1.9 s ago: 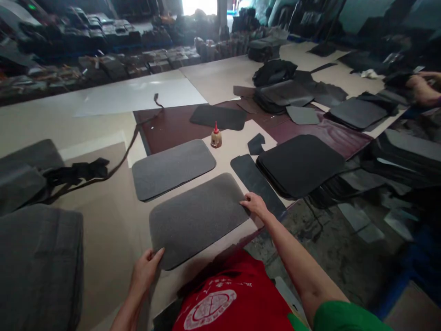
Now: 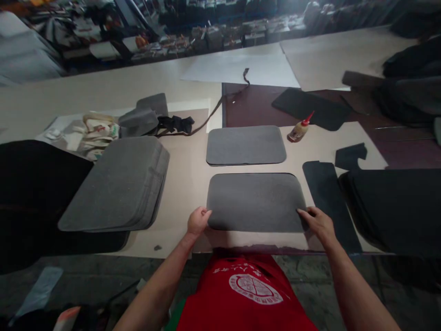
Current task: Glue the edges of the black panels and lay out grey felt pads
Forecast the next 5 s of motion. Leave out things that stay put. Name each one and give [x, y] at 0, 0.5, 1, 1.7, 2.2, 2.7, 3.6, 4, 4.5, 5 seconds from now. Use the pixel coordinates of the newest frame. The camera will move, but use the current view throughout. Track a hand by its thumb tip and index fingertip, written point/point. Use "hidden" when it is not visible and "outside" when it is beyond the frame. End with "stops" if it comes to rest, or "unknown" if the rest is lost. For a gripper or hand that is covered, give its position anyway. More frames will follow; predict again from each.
left hand: [210, 211]/[206, 216] [209, 211]/[205, 204] [236, 212]/[237, 198] [234, 211]/[236, 197] [233, 210]/[237, 197] [232, 209]/[237, 197] [233, 210]/[237, 197] [232, 209]/[236, 197] [232, 209]/[236, 197] [214, 204]/[214, 191]
right hand: [298, 209]/[304, 215] [298, 209]/[304, 210] [298, 209]/[303, 210] [295, 182]/[298, 184] [290, 176]/[290, 176] [290, 175]/[290, 178] [284, 178]/[284, 173] [266, 194]/[270, 180] [271, 199]/[277, 188] [274, 208]/[280, 197]

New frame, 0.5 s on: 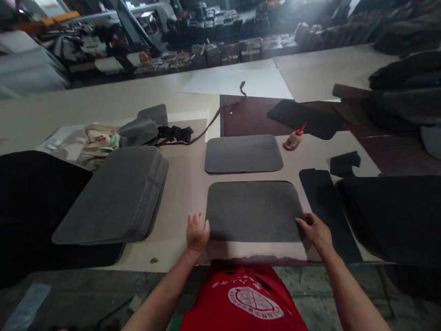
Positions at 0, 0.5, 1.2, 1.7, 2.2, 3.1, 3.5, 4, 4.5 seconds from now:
left hand: [207, 221]/[204, 214] [234, 222]/[236, 207] [233, 220]/[235, 206] [232, 219]/[235, 206] [231, 219]/[235, 206] [231, 219]/[235, 206] [231, 219]/[235, 206] [230, 218]/[234, 206] [212, 214]/[213, 200]
right hand: [297, 218]/[302, 219] [297, 217]/[302, 219] [293, 190]/[296, 192] [287, 184]/[287, 184] [287, 183]/[288, 186] [282, 187]/[281, 182] [264, 202]/[268, 189] [269, 208]/[275, 196] [272, 217]/[279, 205]

